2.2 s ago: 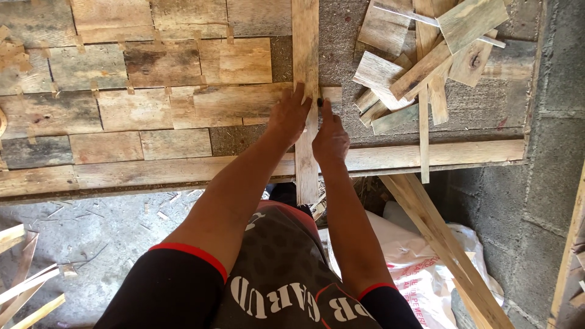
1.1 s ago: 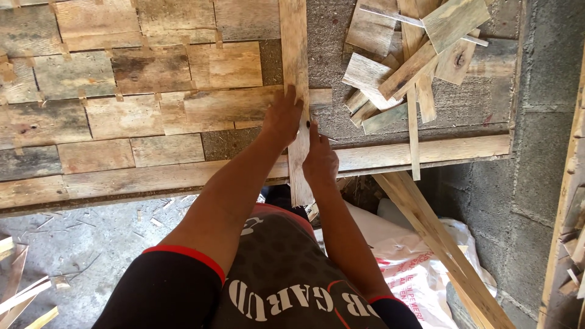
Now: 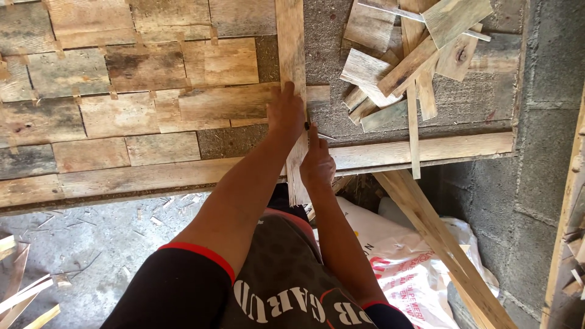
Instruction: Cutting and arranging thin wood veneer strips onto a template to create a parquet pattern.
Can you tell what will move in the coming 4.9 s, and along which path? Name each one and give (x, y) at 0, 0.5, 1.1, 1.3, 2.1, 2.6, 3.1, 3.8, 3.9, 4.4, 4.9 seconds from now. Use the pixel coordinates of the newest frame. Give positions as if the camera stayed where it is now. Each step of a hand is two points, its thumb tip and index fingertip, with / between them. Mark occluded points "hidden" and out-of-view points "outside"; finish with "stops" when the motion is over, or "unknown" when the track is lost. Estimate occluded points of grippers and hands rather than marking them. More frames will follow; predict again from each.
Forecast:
red utility knife: (307, 128) (308, 128) (314, 125) (311, 104) (308, 114) (309, 124) (315, 126) (309, 134) (309, 137) (308, 102) (307, 108)
right hand: (310, 155)/(316, 125) (311, 158)/(315, 125) (312, 147)/(320, 120) (310, 128)/(317, 100) (314, 140)/(311, 110) (312, 149)/(314, 117) (319, 141)/(317, 117) (314, 164)/(315, 127) (317, 163)/(317, 129) (309, 125)/(314, 95) (314, 133)/(309, 102)

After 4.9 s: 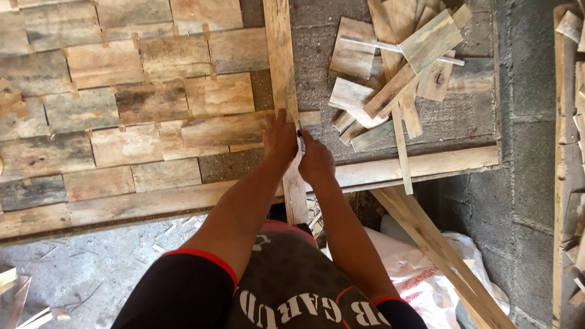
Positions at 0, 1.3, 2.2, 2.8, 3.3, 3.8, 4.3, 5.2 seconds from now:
long wooden straightedge: (284, 104) (289, 103) (378, 89) (376, 93) stops
red utility knife: (300, 135) (319, 176) (391, 176) (407, 151) (399, 163) stops
wide veneer strip with dark stain: (240, 129) (246, 133) (261, 137) (268, 137) (282, 161) (285, 175) (284, 175) (267, 174)
left hand: (291, 141)/(291, 136) (294, 143)/(295, 128) (279, 152)/(281, 116) (276, 152)/(283, 122) (286, 179)/(293, 148) (296, 195)/(302, 160) (292, 194)/(296, 155) (289, 188)/(291, 148)
right hand: (309, 157)/(303, 130) (288, 199)/(314, 173) (361, 183)/(391, 166) (376, 149)/(403, 143) (348, 141)/(336, 138) (353, 153)/(334, 146) (336, 154)/(334, 152) (342, 167)/(337, 168)

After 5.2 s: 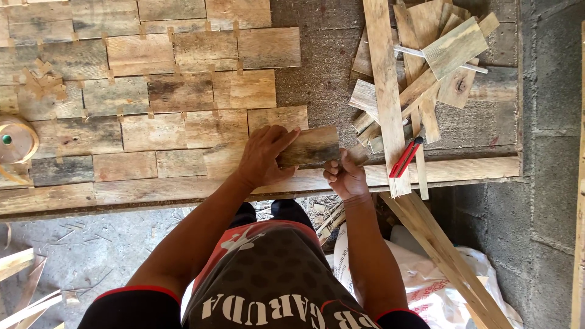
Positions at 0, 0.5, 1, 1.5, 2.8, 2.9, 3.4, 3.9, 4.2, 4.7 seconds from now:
wide veneer strip with dark stain: (272, 153) (265, 158) (222, 134) (240, 138) (305, 122) stops
left hand: (294, 168)/(298, 128) (292, 167)/(289, 128) (209, 118)/(225, 116) (230, 143)/(230, 145) (272, 164)/(261, 140) (272, 164)/(263, 139) (273, 165)/(262, 138) (272, 162)/(260, 136) (272, 162)/(261, 136) (271, 158)/(261, 134)
right hand: (347, 153)/(343, 154) (347, 152)/(348, 157) (346, 216)/(344, 213) (319, 216)/(329, 213) (334, 129)/(332, 129) (334, 130)/(331, 130) (332, 130)/(330, 128) stops

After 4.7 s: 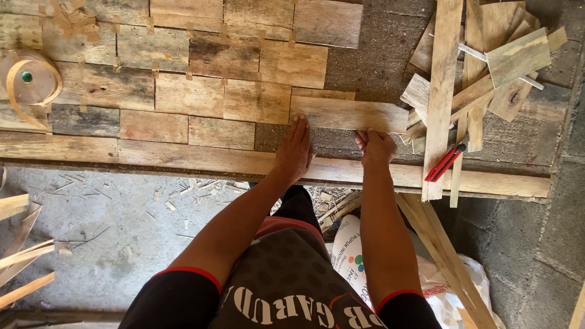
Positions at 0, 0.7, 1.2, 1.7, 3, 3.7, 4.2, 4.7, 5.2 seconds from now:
long wooden straightedge: (441, 91) (441, 91) (435, 87) (434, 94) (340, 102) stops
red utility knife: (444, 163) (444, 163) (444, 158) (457, 155) (331, 179) stops
left hand: (312, 147)/(306, 122) (313, 148)/(312, 122) (311, 143)/(306, 123) (312, 139)/(306, 123) (308, 137)/(322, 113) (310, 137)/(322, 117) (307, 138)/(322, 117) (311, 135)/(322, 118) (315, 134)/(323, 122)
right hand: (371, 128)/(369, 129) (370, 130)/(367, 131) (427, 157)/(452, 162) (442, 162)/(459, 163) (317, 187)/(346, 168) stops

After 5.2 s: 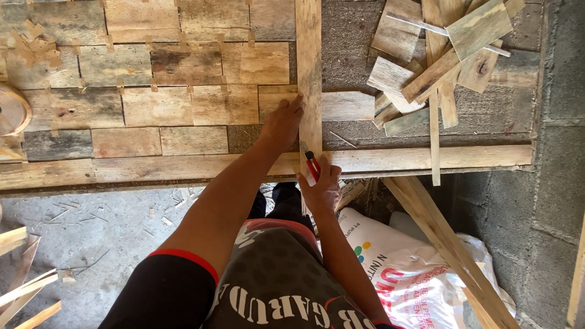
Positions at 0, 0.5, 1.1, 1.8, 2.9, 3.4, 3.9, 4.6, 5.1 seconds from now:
red utility knife: (313, 164) (334, 149) (320, 105) (319, 124) (317, 100) (317, 118) (322, 134) (318, 104) (319, 129)
left hand: (293, 125)/(300, 111) (306, 135)/(307, 107) (301, 124)/(308, 103) stops
right hand: (298, 176)/(324, 156) (329, 153)/(338, 152) (324, 123)/(326, 101) (324, 150)/(324, 119) (324, 124)/(323, 96) (323, 140)/(323, 116) (329, 152)/(328, 131) (326, 126)/(325, 101) (328, 151)/(324, 126)

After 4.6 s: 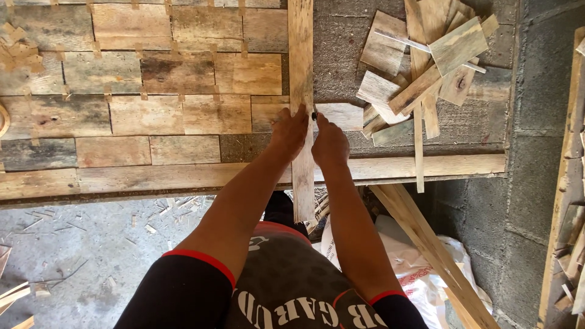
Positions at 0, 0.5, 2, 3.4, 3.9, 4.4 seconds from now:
long wooden straightedge: (301, 102) (301, 101) (302, 101) (364, 93) (443, 85) (440, 84)
red utility knife: (314, 117) (315, 141) (315, 130) (387, 185) (448, 144) (380, 118)
left hand: (299, 134)/(304, 114) (298, 136)/(304, 113) (299, 134)/(304, 116) (308, 145)/(305, 116) (306, 149)/(317, 121) (299, 144)/(324, 124)
right hand: (323, 138)/(321, 114) (324, 163)/(320, 138) (322, 150)/(319, 128) (351, 191)/(382, 177) (414, 145)/(437, 139) (365, 129)/(371, 121)

